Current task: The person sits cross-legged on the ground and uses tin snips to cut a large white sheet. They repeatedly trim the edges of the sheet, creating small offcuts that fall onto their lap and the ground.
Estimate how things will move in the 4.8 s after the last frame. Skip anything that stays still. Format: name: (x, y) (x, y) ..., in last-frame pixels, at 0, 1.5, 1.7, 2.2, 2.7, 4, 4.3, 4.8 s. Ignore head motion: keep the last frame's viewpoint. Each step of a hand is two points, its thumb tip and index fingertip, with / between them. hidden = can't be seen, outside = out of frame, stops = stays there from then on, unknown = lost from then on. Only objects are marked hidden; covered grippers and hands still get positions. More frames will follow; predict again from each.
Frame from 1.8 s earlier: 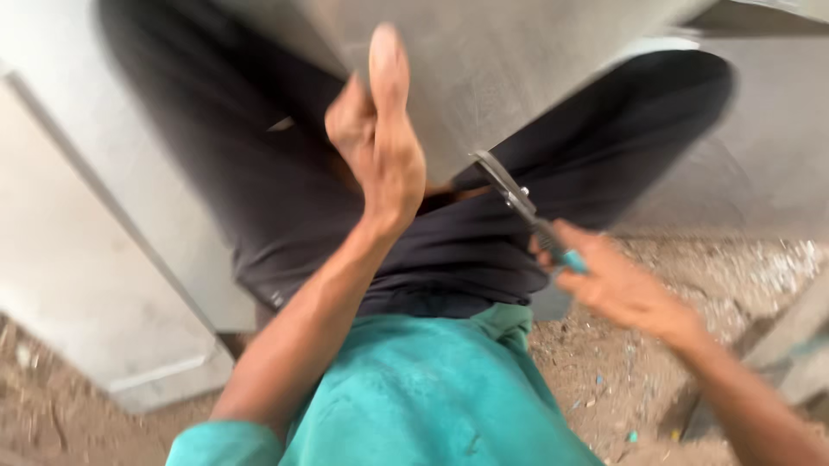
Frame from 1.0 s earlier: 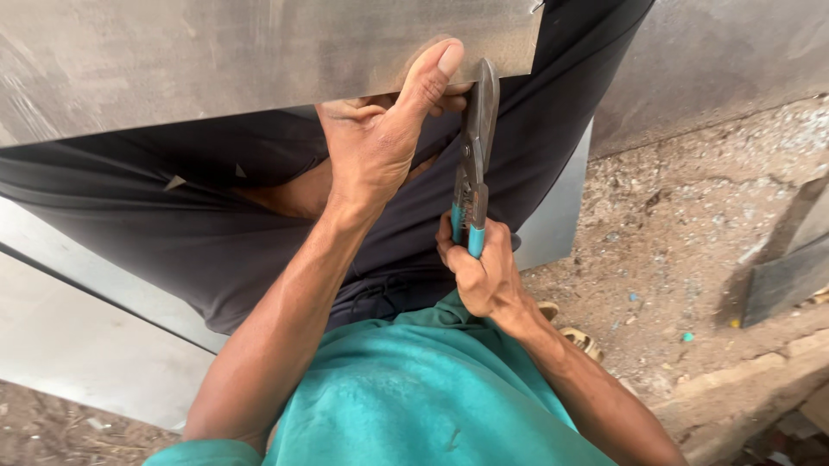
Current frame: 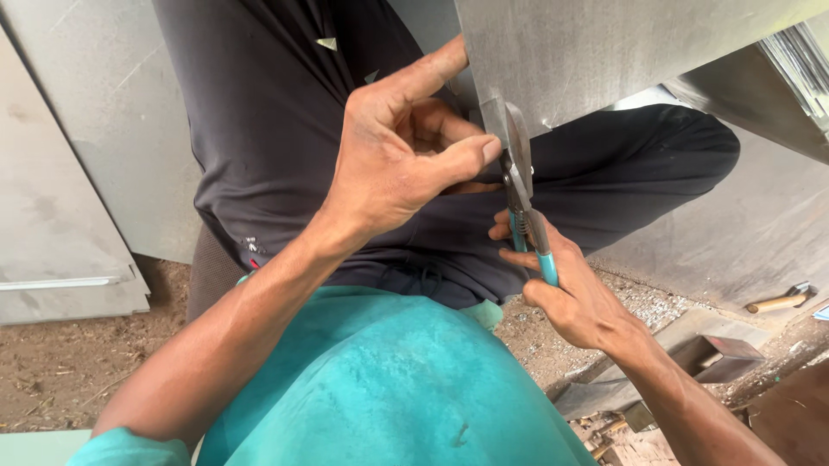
tin snips with teal handles: (523, 201) (548, 231) (557, 224) (529, 222) (560, 220) (506, 154) (527, 167) (483, 146)
thin metal sheet: (602, 52) outside outside outside outside outside stops
left hand: (483, 149)/(473, 41) (636, 180)/(629, 162) (631, 181)/(626, 159) (641, 156)/(607, 142) (555, 159)/(534, 153) outside unknown
right hand: (532, 295)/(501, 218) (499, 289)/(508, 230) (504, 285)/(510, 236) (546, 278)/(555, 272) (511, 266)/(505, 250) (475, 217)/(465, 203) (490, 228)/(480, 221) (469, 237)/(453, 200)

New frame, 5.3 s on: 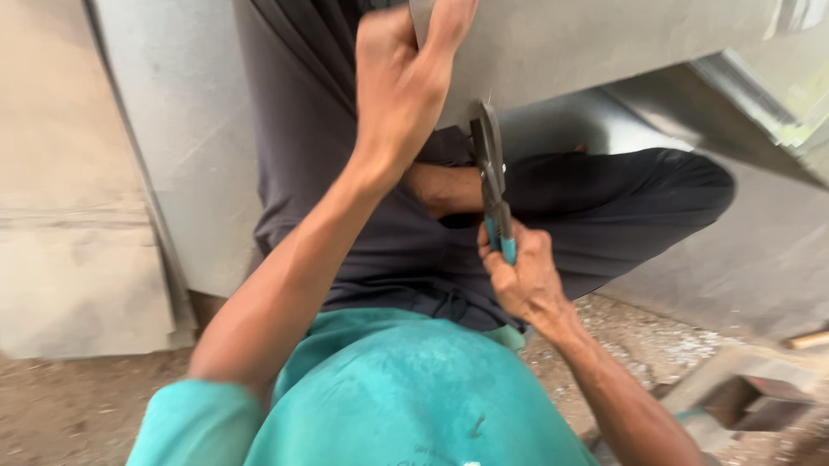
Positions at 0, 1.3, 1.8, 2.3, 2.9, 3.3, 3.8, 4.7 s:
tin snips with teal handles: (495, 188) (530, 225) (548, 251) (556, 234) (529, 250) (482, 200) (492, 190) (484, 210)
thin metal sheet: (596, 45) (381, 53) (354, 33) (421, 57) (421, 72) (506, 31) (531, 32) (601, 100)
left hand: outside/(430, 77) (566, 144)/(554, 132) (577, 166)/(572, 154) (588, 177)/(580, 161) (564, 149)/(555, 142) (393, 146)/(356, 70) (406, 150)/(374, 74) (453, 148)/(444, 120)
right hand: (494, 253)/(484, 242) (493, 278)/(501, 272) (509, 299)/(502, 290) (510, 290)/(500, 265) (502, 318)/(490, 283) (509, 277)/(471, 230) (535, 259)/(516, 242) (496, 288)/(478, 252)

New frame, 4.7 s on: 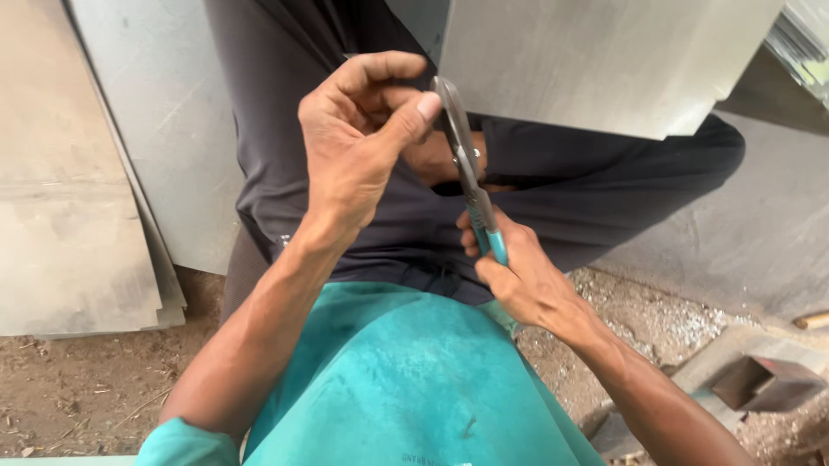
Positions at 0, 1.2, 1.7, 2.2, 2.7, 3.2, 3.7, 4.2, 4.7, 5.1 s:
tin snips with teal handles: (471, 179) (508, 183) (507, 131) (548, 173) (533, 225) (523, 177) (523, 187) (562, 207) (545, 218) (502, 180)
thin metal sheet: (602, 58) outside outside outside (608, 40) (609, 46) (616, 68) (498, 37) (512, 25) outside
left hand: (429, 102)/(418, 70) outside (401, 71)/(359, 53) outside (529, 87)/(521, 101) (454, 90)/(461, 77) (456, 1)/(449, 41) (613, 129)/(599, 114) (611, 100)/(599, 92) (435, 113)/(410, 23)
right hand: (485, 263)/(466, 225) (530, 248)/(515, 236) (555, 199)/(526, 171) (570, 235)/(562, 231) (536, 290)/(521, 267) (533, 250)/(520, 228) (546, 253)/(540, 249) (528, 276)/(518, 251) (517, 284)/(504, 267) (512, 268)/(484, 210)

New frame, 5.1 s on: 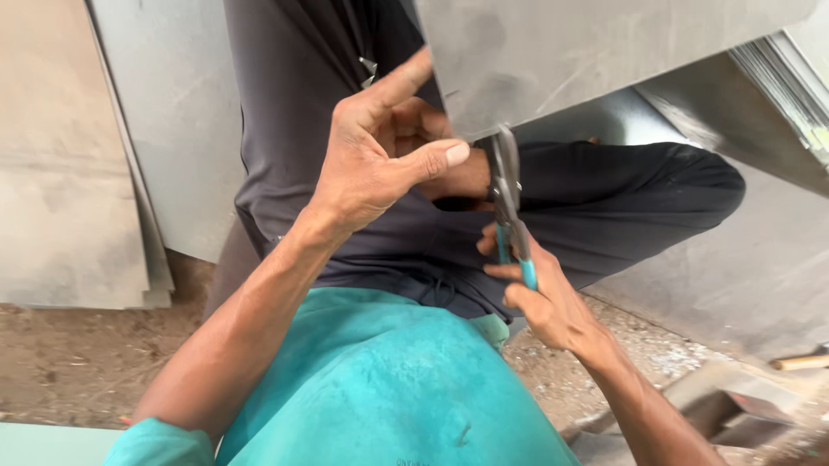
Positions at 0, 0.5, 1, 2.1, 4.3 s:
tin snips with teal handles: (509, 210) (502, 205) (506, 199) (568, 229) (516, 213)
thin metal sheet: (583, 52) (613, 50) (605, 50) outside (54, 116)
left hand: (452, 146)/(436, 55) (460, 159)/(455, 69) (439, 138)/(433, 88) (639, 178)/(630, 169) unknown
right hand: (510, 299)/(488, 236) (505, 298)/(484, 226) (514, 279)/(511, 262) (510, 280)/(506, 260) (491, 253)/(486, 247)

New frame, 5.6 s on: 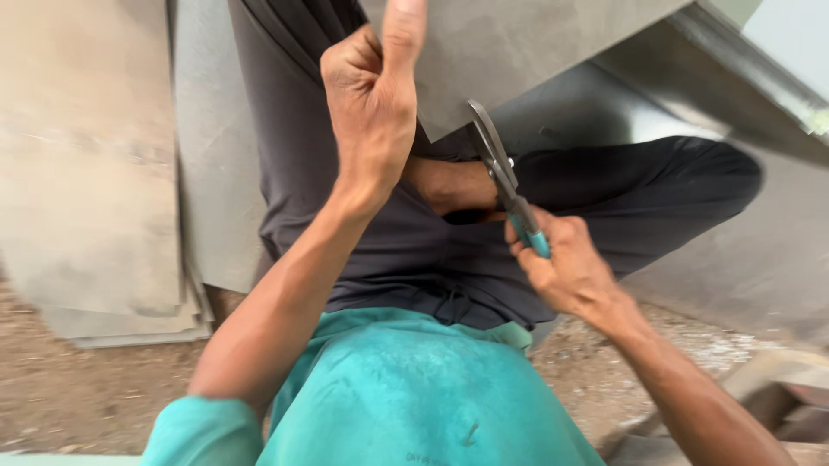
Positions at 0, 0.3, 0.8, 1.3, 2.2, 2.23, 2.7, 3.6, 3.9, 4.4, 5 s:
tin snips with teal handles: (508, 184) (569, 256) (561, 237) (553, 233) (565, 242) (565, 242) (573, 251) (447, 193) (458, 197) (560, 279) (530, 265)
thin metal sheet: (518, 49) (523, 73) (498, 94) (504, 81) (521, 109) (522, 110) (529, 124) (486, 15) (476, 51) (519, 97) (488, 65)
left hand: (407, 21)/(412, 83) (572, 154)/(557, 177) (571, 175)/(563, 168) (597, 154)/(577, 162) (605, 193)/(590, 177) (608, 193)/(593, 177) (622, 188)/(610, 177) (372, 140)/(349, 65) (390, 158)/(380, 93) (514, 196)/(493, 191) (462, 193)/(458, 173)
right hand: (529, 255)/(519, 243) (530, 320)/(521, 268) (528, 304)/(522, 257) (560, 289)/(570, 281) (518, 305)/(510, 280) (519, 305)/(511, 280) (519, 303)/(513, 286) (465, 284)/(442, 235) (490, 278)/(478, 262) (552, 338)/(539, 305) (529, 329)/(516, 299)

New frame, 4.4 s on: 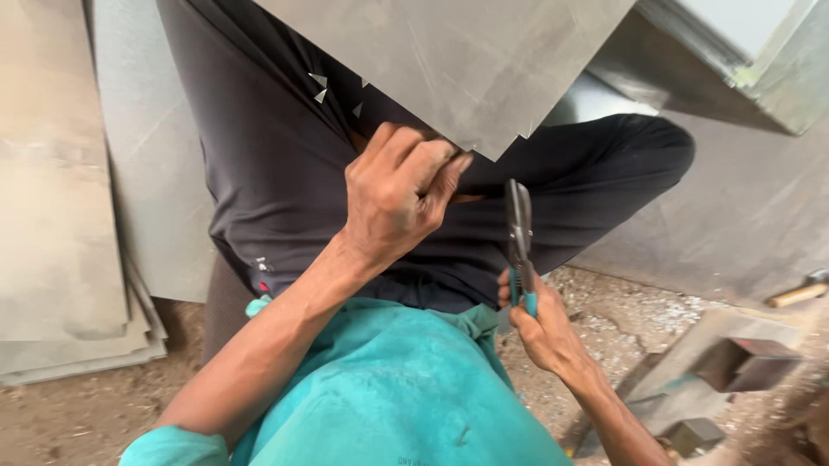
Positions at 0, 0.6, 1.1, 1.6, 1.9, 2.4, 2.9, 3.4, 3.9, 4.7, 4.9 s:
tin snips with teal handles: (521, 252) (491, 243) (454, 229) (434, 193) (462, 209) (485, 213) (473, 164) (486, 153) (520, 241) (474, 185) (482, 182)
thin metal sheet: (460, 62) (428, 34) (550, 60) (560, 61) (570, 7) outside outside outside outside (535, 63) (533, 69)
left hand: (466, 166)/(445, 162) (414, 167)/(409, 149) (385, 119)/(389, 95) (389, 131)/(350, 105) outside outside (388, 76)/(387, 57) (390, 77)/(345, 62) outside/(408, 53) (410, 113)/(413, 105) (404, 102)/(404, 107)
right hand: (518, 311)/(503, 280) (496, 305)/(481, 278) (468, 305)/(449, 266) (451, 265)/(443, 258) (463, 274)/(458, 269) (475, 273)/(467, 270) (498, 235)/(473, 194) (542, 202)/(530, 204) (514, 292)/(506, 292) (483, 256)/(470, 232) (504, 243)/(494, 234)

